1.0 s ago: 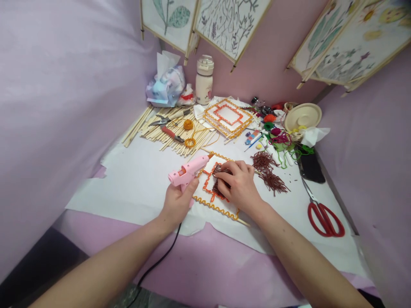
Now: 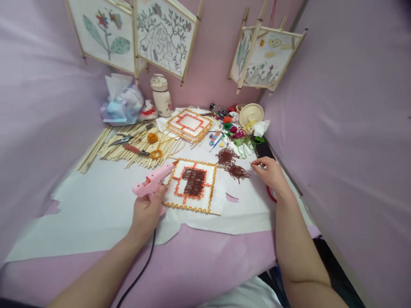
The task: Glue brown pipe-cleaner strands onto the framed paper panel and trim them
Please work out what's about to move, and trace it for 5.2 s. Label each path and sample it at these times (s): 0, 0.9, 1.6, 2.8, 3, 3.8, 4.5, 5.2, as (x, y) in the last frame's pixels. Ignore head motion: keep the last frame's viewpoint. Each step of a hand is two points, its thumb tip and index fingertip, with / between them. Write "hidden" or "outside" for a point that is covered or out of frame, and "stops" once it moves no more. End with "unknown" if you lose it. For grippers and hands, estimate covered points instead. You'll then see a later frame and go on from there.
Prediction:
pink hot glue gun: (154, 181) (154, 181) (155, 181) (154, 182) (162, 189) (179, 205) stops
brown pipe-cleaner strand: (259, 165) (261, 165) (228, 183) (223, 184) (207, 201) (198, 213) stops
left hand: (165, 186)/(163, 196) (167, 185)/(161, 201) (165, 187)/(163, 197) (163, 189)/(160, 199) (169, 196)/(168, 197) (168, 213)/(172, 216) stops
right hand: (254, 165)/(251, 166) (255, 164)/(254, 166) (233, 187)/(226, 181) (225, 184)/(225, 188) (211, 200)/(209, 203) (204, 209)/(200, 213) stops

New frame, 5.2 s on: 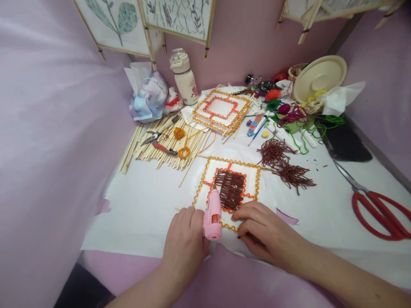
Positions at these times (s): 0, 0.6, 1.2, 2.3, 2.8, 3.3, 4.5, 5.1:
pink hot glue gun: (213, 215) (212, 215) (212, 215) (213, 217) (206, 221) (183, 205) (183, 201) (183, 200)
brown pipe-cleaner strand: (238, 236) (238, 236) (238, 237) (238, 237) (239, 238) (217, 186) stops
left hand: (200, 225)/(204, 229) (200, 225)/(204, 229) (199, 225)/(204, 229) (198, 227)/(202, 232) (201, 229)/(198, 240) (190, 217)/(191, 213) (190, 209)/(194, 195) (190, 209)/(195, 205)
right hand: (245, 231)/(241, 239) (245, 232)/(242, 239) (245, 231)/(241, 239) (244, 232)/(241, 239) (246, 235)/(241, 242) (220, 186)/(220, 191) (217, 192)/(215, 190) (217, 193)/(214, 190)

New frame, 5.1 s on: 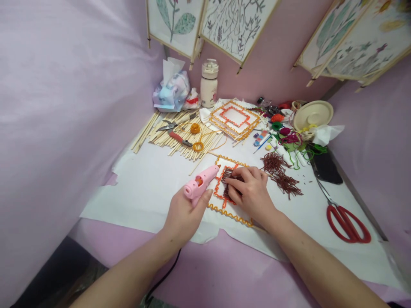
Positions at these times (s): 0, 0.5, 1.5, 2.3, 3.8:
brown pipe-cleaner strand: hidden hidden hidden (324, 176) (275, 206)
left hand: (209, 189)/(209, 189) (210, 189)/(207, 176) (212, 191)/(206, 197) (211, 189)/(203, 198) (211, 189)/(201, 199)
right hand: (227, 184)/(223, 182) (225, 186)/(222, 185) (318, 200)/(316, 203) (340, 175)/(332, 179) (279, 206)/(273, 207)

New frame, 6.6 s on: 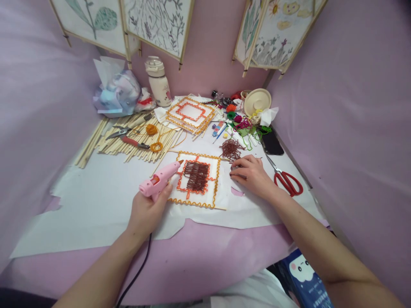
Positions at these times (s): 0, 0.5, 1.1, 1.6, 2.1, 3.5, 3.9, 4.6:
pink hot glue gun: hidden (160, 180) (159, 183) (183, 202) (184, 204) (184, 205) (184, 205) (152, 186)
brown pipe-cleaner strand: (232, 173) (231, 174) (218, 171) (199, 187) (199, 188) (199, 188) (199, 189) (201, 183)
right hand: (232, 175)/(231, 176) (233, 172)/(231, 176) (218, 171)/(218, 175) (202, 187)/(201, 189) (201, 187)/(200, 189) (201, 188)/(200, 190) (201, 188)/(200, 190) (203, 182)/(202, 184)

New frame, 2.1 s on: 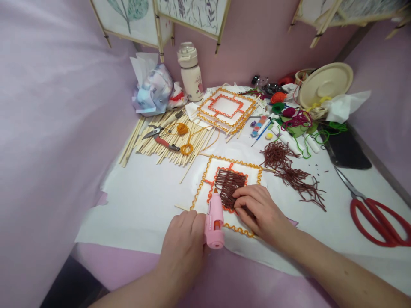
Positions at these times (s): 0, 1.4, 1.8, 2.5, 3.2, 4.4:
pink hot glue gun: (215, 221) (215, 221) (215, 222) (181, 202) (178, 192) (178, 191)
brown pipe-cleaner strand: (235, 208) (234, 208) (234, 209) (238, 203) (216, 185) (214, 190)
left hand: (201, 230)/(205, 235) (200, 230)/(202, 236) (199, 230)/(201, 239) (192, 212)/(191, 213) (187, 200)/(192, 205) (187, 200)/(194, 197)
right hand: (237, 207)/(237, 209) (237, 207)/(236, 211) (237, 207)/(236, 211) (241, 202)/(240, 205) (216, 188)/(217, 193) (217, 198)/(212, 195)

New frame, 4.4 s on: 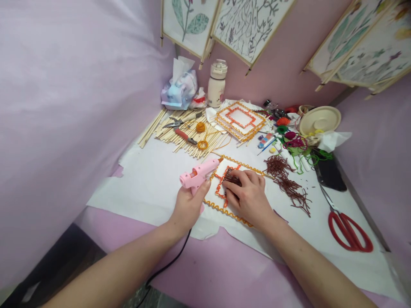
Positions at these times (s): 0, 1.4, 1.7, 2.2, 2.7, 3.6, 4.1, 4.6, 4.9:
brown pipe-cleaner strand: hidden hidden hidden hidden hidden (319, 218) (269, 198) (299, 201) (277, 192)
left hand: (209, 181)/(209, 183) (210, 181)/(204, 192) (211, 182)/(208, 190) (213, 183)/(208, 193) (213, 183)/(205, 195) stops
right hand: (227, 189)/(222, 186) (234, 187)/(232, 183) unknown

